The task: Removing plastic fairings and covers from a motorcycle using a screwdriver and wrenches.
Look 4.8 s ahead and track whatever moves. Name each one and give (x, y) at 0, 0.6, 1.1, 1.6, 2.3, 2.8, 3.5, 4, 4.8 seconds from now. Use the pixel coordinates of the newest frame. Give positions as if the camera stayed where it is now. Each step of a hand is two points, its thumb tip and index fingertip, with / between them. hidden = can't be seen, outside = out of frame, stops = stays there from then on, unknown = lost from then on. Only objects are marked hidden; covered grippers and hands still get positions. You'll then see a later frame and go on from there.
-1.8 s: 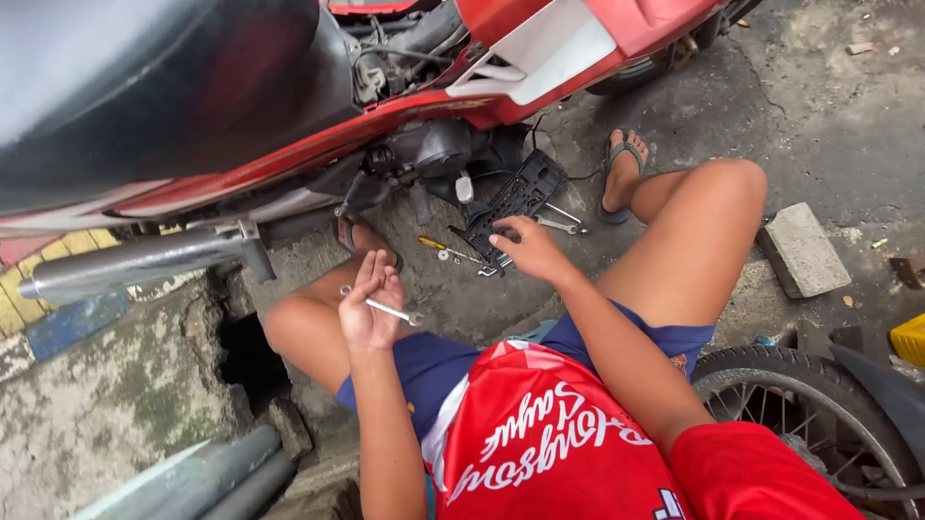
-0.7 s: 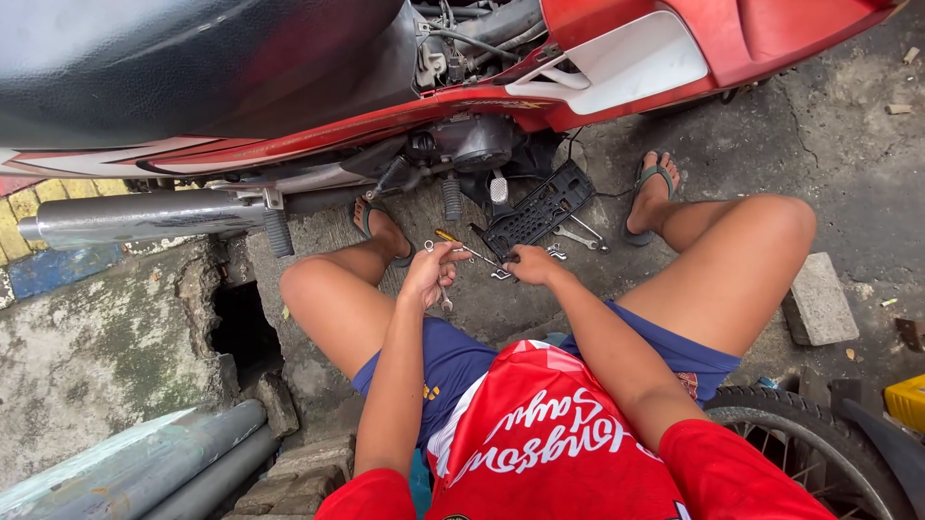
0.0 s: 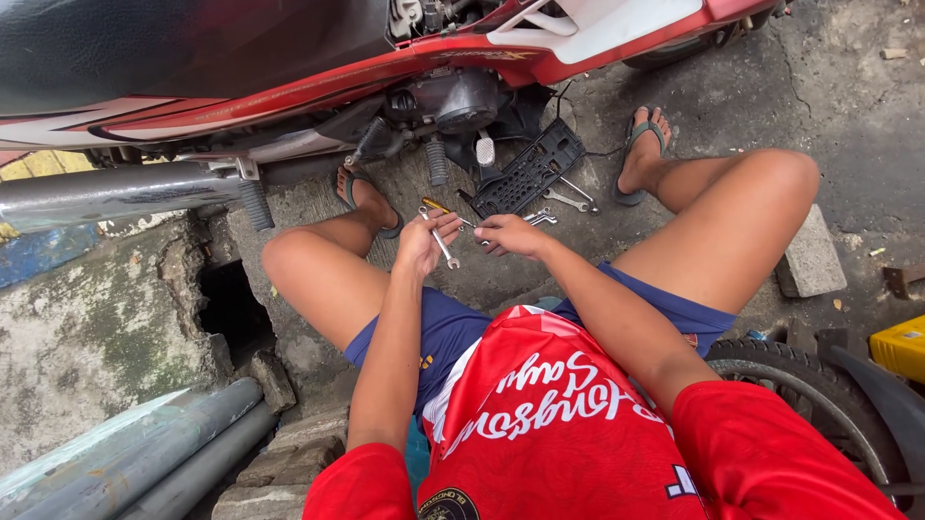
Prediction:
silver combination wrench: (439, 240) (483, 237) (513, 225) stops
curved black plastic cover: (526, 111) (526, 111) (526, 111) (526, 111) hidden hidden (533, 110) (531, 116) (538, 126)
black perforated plastic panel: (526, 172) (526, 172) (526, 172) (524, 169) (522, 167) (528, 173) (518, 190) stops
left hand: (437, 221)/(441, 210) (480, 229)/(476, 226) (499, 239)/(496, 237) (494, 235)/(491, 233) (491, 218)/(487, 216) (493, 223)/(489, 220) (494, 226)/(489, 225) (493, 225)/(489, 223) (500, 227)/(496, 225)
right hand: (475, 231)/(478, 229) (527, 235)/(525, 237) (547, 235)/(544, 241) (499, 191)/(509, 186) (495, 150)/(507, 139) (512, 148)/(531, 135) (529, 128)/(533, 128) (533, 122)/(537, 122) (532, 147)/(554, 126)

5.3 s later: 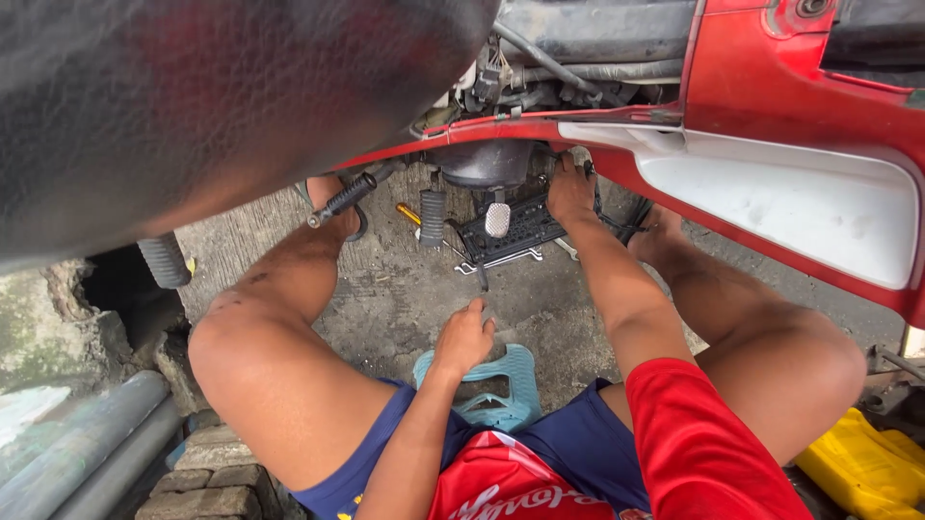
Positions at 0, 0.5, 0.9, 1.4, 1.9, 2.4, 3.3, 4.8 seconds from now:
curved black plastic cover: (556, 156) (567, 165) (580, 224) (580, 329) (555, 368) (589, 150) (532, 80) (501, 64)
left hand: (490, 320)/(484, 306) (491, 327)/(485, 312) (489, 334)/(480, 316) (508, 360)/(473, 305) (455, 346)/(455, 334) (448, 170)/(451, 147) (435, 162)/(401, 120) (396, 138)/(412, 88)
right hand: (552, 183)/(561, 161) (556, 199)/(555, 195) (578, 245)/(580, 243) (643, 322)/(652, 306) (748, 403)/(670, 347) (702, 365)/(657, 330) (640, 385)/(632, 348) (629, 408)/(627, 362)

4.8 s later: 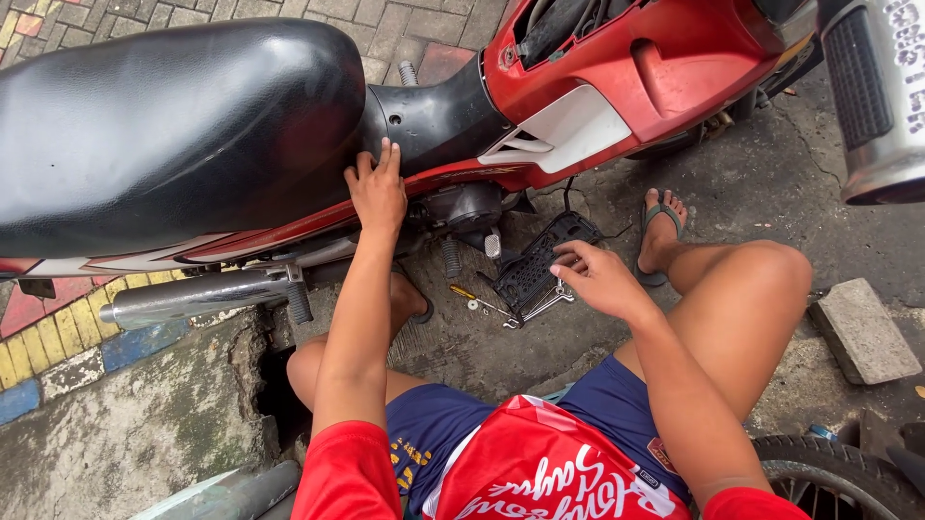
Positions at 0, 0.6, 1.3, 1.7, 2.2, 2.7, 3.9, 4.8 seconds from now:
curved black plastic cover: (431, 126) (430, 123) (427, 121) (421, 121) (422, 118) (432, 123) (444, 123) (453, 124)
left hand: (399, 178)/(394, 146) (418, 189)/(413, 141) (500, 134)/(473, 73) (487, 129)/(468, 72) (497, 130)/(465, 74) (419, 228)/(409, 206) (226, 69)/(205, 45) (221, 68)/(208, 49)
right hand: (556, 269)/(555, 250) (560, 274)/(559, 254) (556, 268)/(554, 249) (556, 266)/(556, 247) (545, 267)/(547, 248) (521, 271)/(526, 235) (382, 86)/(406, 91) (429, 75)/(468, 73)

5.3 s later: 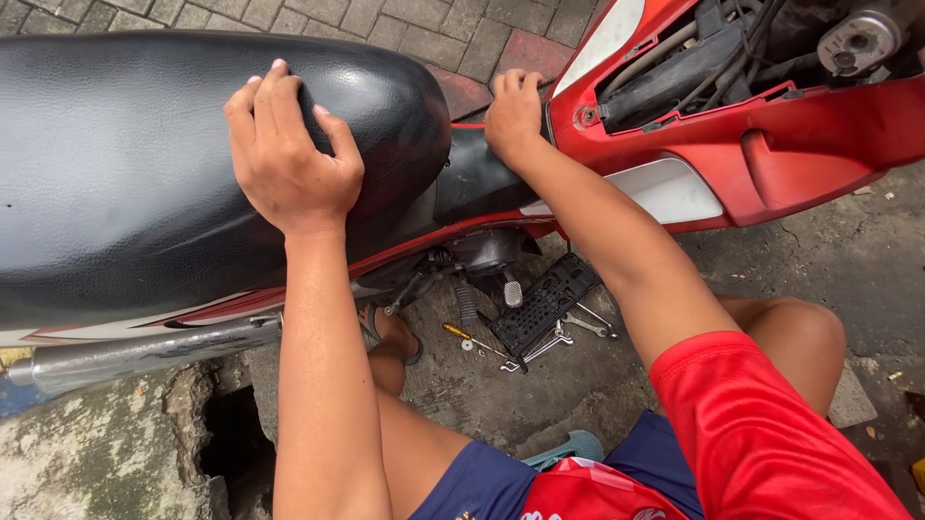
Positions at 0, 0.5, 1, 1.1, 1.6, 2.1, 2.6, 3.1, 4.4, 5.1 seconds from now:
left hand: (315, 112)/(299, 83) (311, 109)/(297, 83) (306, 113)/(297, 84) (306, 113)/(295, 86) (308, 116)/(296, 89) (311, 117)/(299, 94) (314, 116)/(307, 91) (315, 112)/(305, 87) (321, 118)/(309, 95) (321, 114)/(310, 116)
right hand: (490, 112)/(504, 101) (427, 139)/(437, 136) (449, 153)/(460, 124) (451, 155)/(461, 126) (453, 157)/(457, 130) (464, 175)/(467, 131) (552, 216)/(570, 197) (538, 215)/(550, 189) (518, 233)/(529, 203) (522, 209)/(525, 188)

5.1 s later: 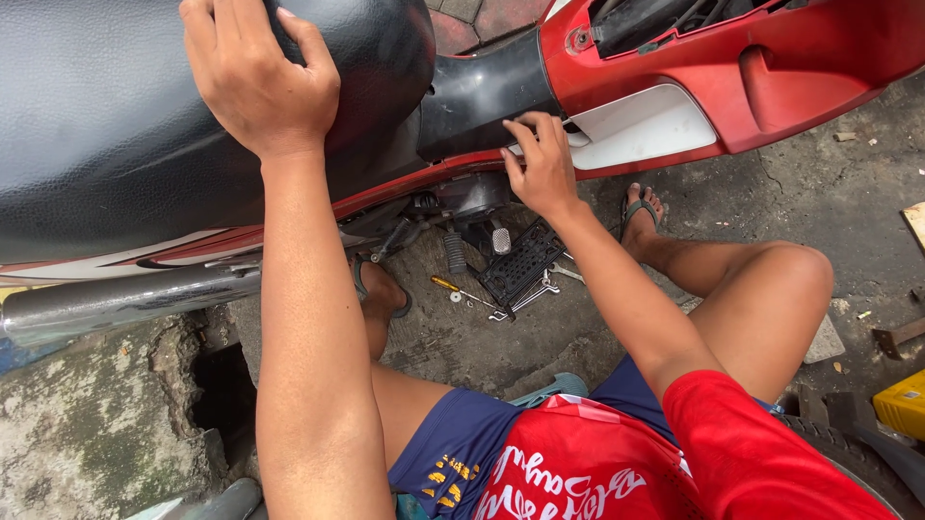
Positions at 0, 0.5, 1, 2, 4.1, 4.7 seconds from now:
curved black plastic cover: (484, 101) (481, 108) (479, 106) (477, 117) (479, 130) (479, 130)
right hand: (505, 147)/(508, 124) (492, 152)/(439, 97) (504, 120)/(459, 86) (442, 59)/(478, 60) (540, 288)/(542, 288) (495, 326)/(499, 317)

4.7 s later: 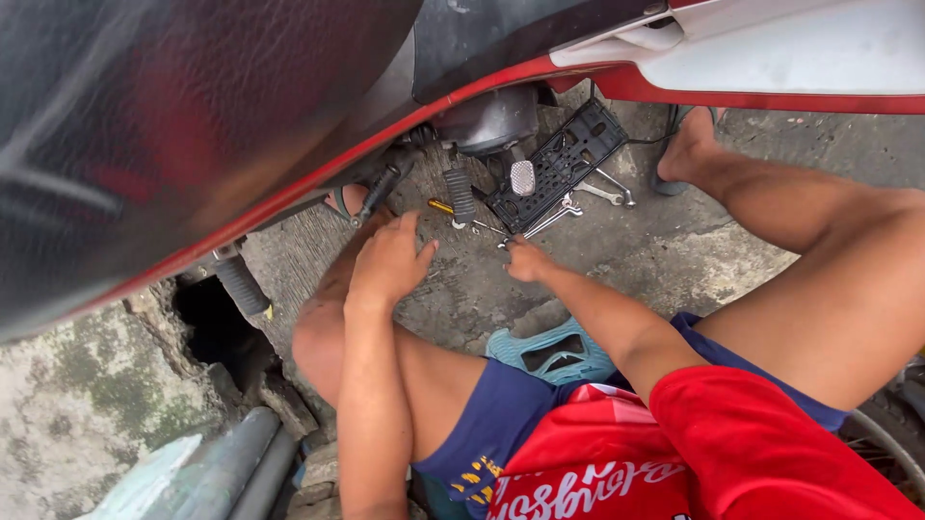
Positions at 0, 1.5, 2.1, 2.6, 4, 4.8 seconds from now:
yellow-handled screwdriver: (460, 215) (469, 263) (563, 339) (557, 280) (570, 289) (595, 294)
small silver screw: hidden hidden (477, 234) (477, 234) (476, 238) (565, 288)
left hand: (435, 240)/(420, 215) (455, 228)/(432, 205) (578, 316)/(576, 323) (549, 264)/(550, 277) (493, 249)/(485, 240) (556, 276)/(549, 266)
right hand: (504, 264)/(509, 249) (505, 268)/(498, 266) (606, 297)/(603, 281) (567, 303)/(574, 296) (585, 310)/(592, 298) (605, 317)/(611, 299)

